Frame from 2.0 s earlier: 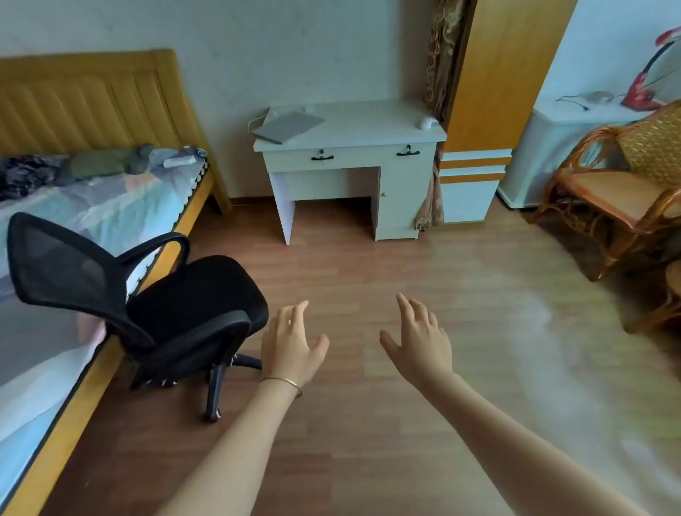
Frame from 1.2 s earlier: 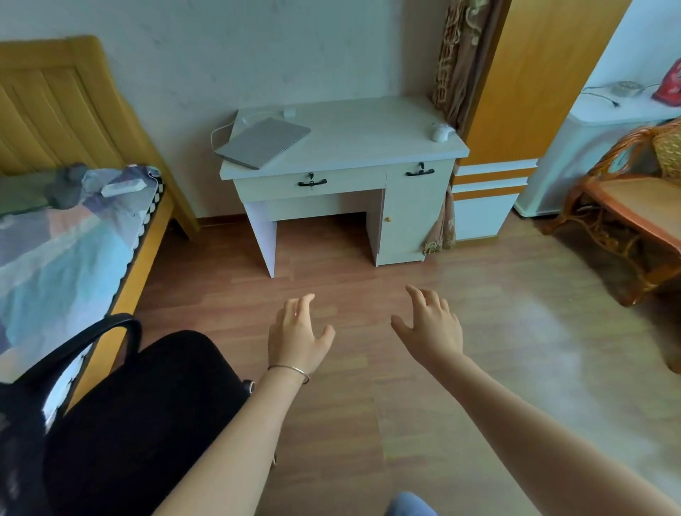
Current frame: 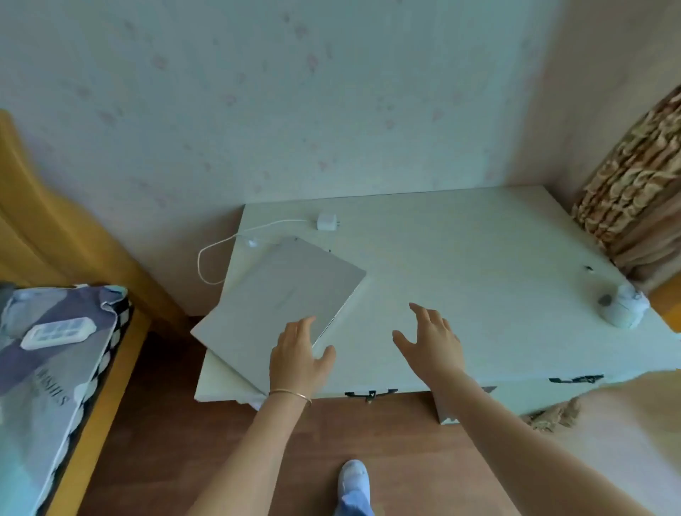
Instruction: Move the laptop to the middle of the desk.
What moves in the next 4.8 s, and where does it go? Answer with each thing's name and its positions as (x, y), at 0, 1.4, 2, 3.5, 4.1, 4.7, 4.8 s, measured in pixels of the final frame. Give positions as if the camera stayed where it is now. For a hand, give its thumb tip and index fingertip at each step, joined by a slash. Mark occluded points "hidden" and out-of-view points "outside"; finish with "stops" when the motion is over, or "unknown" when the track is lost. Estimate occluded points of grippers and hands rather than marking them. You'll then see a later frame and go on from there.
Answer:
silver Huawei laptop: (279, 306) (292, 317) (370, 302) (395, 328) (396, 330) (400, 334) (400, 334)
left hand: (327, 347)/(311, 319) (250, 324)/(227, 329) (320, 273)/(301, 269) (370, 303)/(344, 283) (382, 310)/(357, 286) (295, 256)/(271, 237) (287, 250)/(266, 231)
right hand: (397, 329)/(414, 303) (310, 275)/(326, 248) (406, 275)/(431, 265) (429, 298)/(453, 279) (430, 292)/(441, 285) (329, 239)/(339, 220) (319, 232)/(329, 213)

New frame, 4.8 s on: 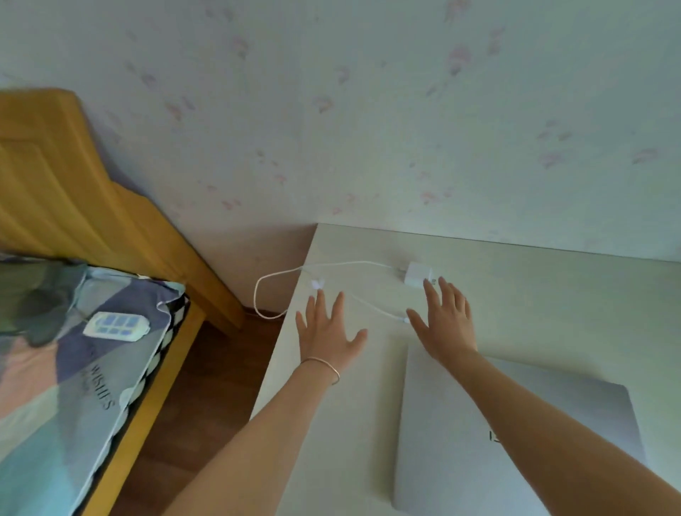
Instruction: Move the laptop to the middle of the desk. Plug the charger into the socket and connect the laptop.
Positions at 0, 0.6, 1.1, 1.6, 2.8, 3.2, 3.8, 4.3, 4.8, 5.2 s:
white charger with cable: (418, 275) (405, 273) (352, 247) (185, 274) (104, 276) (126, 289) (111, 298) (108, 309) (101, 310) (95, 313)
left hand: (362, 329)/(339, 292) (340, 300)/(345, 299) (297, 290)/(304, 289) (123, 318)/(138, 314) (78, 320)/(78, 312) (110, 307)/(115, 301) (108, 340)/(112, 318) (117, 336)/(117, 315) stops
right hand: (410, 311)/(429, 282) (413, 286)/(409, 260) (354, 260)/(360, 233) (199, 282)/(199, 253) (115, 288)/(116, 271) (136, 298)/(138, 283) (118, 299)/(136, 291) (123, 317)/(131, 304) (120, 320)/(128, 306) (116, 326)/(126, 312)

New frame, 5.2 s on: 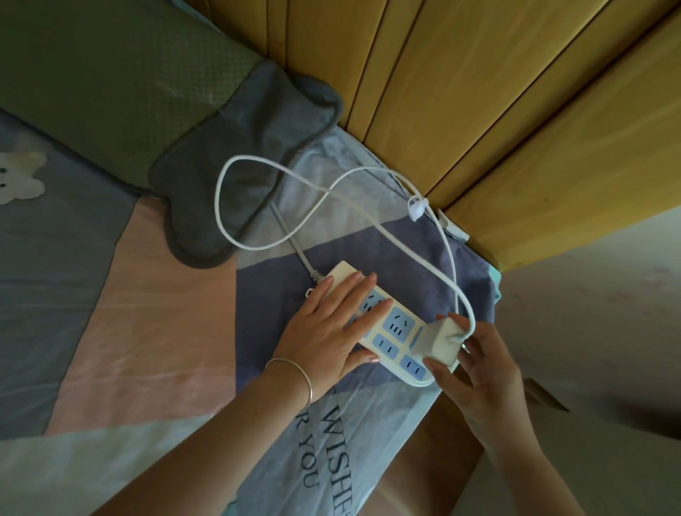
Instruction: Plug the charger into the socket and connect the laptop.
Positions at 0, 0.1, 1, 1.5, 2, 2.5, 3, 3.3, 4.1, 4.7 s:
white charger with cable: (441, 342) (440, 343) (483, 347) (478, 339) hidden hidden hidden hidden hidden outside
left hand: (375, 352)/(382, 295) (375, 351)/(381, 297) (427, 323)/(425, 290) (483, 232)/(486, 202) outside unknown
right hand: (426, 363)/(444, 329) (423, 362)/(445, 331) (497, 327)/(485, 295) (480, 292)/(466, 293) outside unknown

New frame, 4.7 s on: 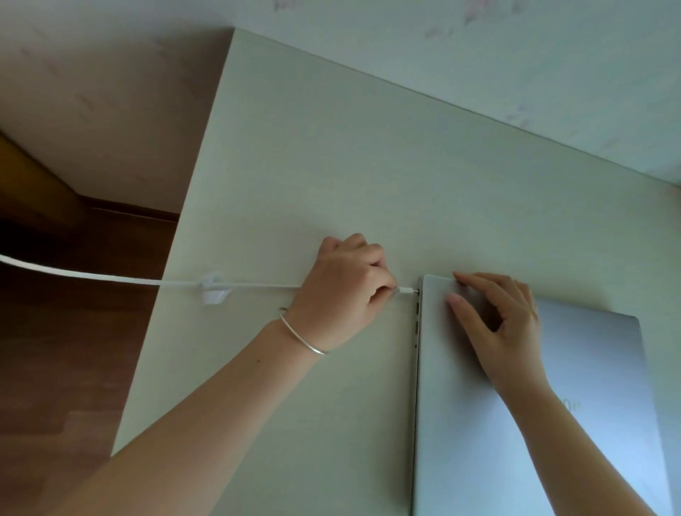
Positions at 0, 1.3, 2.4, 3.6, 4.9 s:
white charger with cable: (282, 286) (283, 270) (292, 266) (299, 269) (302, 266)
left hand: (391, 283)/(387, 293) (400, 279)/(384, 283) (406, 280)/(389, 298) (404, 293)/(392, 287) (396, 294)/(392, 294)

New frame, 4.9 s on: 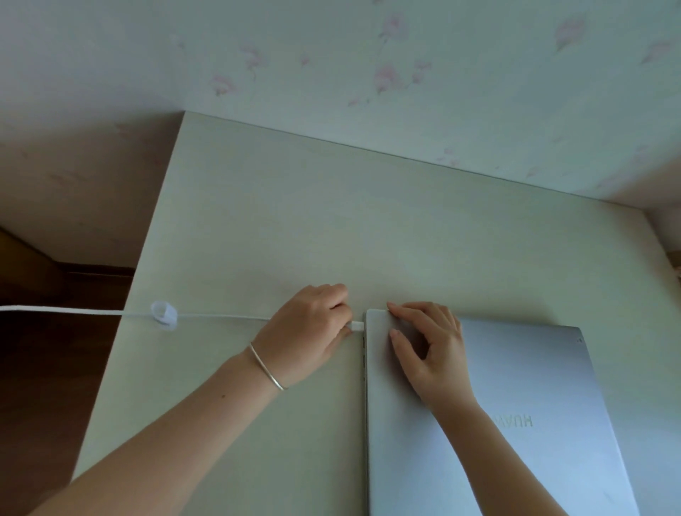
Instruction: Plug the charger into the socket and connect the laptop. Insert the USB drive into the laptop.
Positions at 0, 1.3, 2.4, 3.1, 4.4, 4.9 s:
white charger with cable: (239, 316) hidden (173, 303) stops
small USB dongle: hidden outside (635, 366) (595, 363) (609, 367) (612, 367)
left hand: (343, 331)/(338, 331) (678, 387)/(669, 346) (619, 392)/(604, 330) (622, 405)/(579, 338) (623, 409)/(578, 339) (614, 410)/(577, 338)
right hand: (395, 330)/(387, 308) outside (645, 371)/(637, 365) (605, 367)/(598, 363) (615, 399)/(613, 367) (613, 398)/(612, 365)

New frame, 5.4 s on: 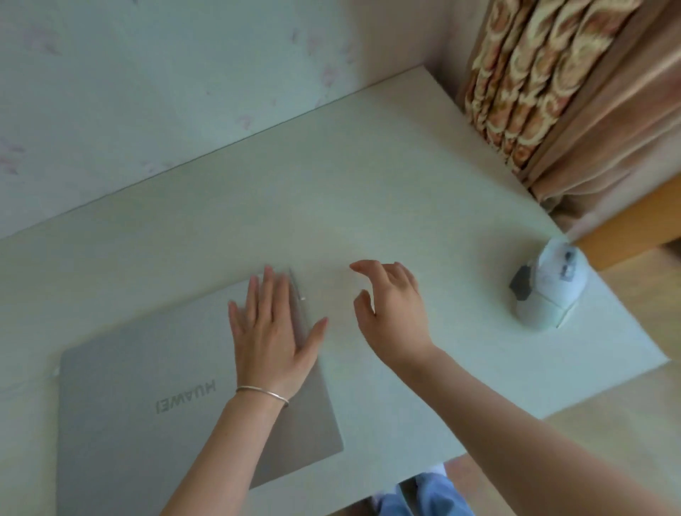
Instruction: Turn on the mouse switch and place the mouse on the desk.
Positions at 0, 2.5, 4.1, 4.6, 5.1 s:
white wireless mouse: (551, 284) hidden (365, 363) (408, 348) (401, 300)

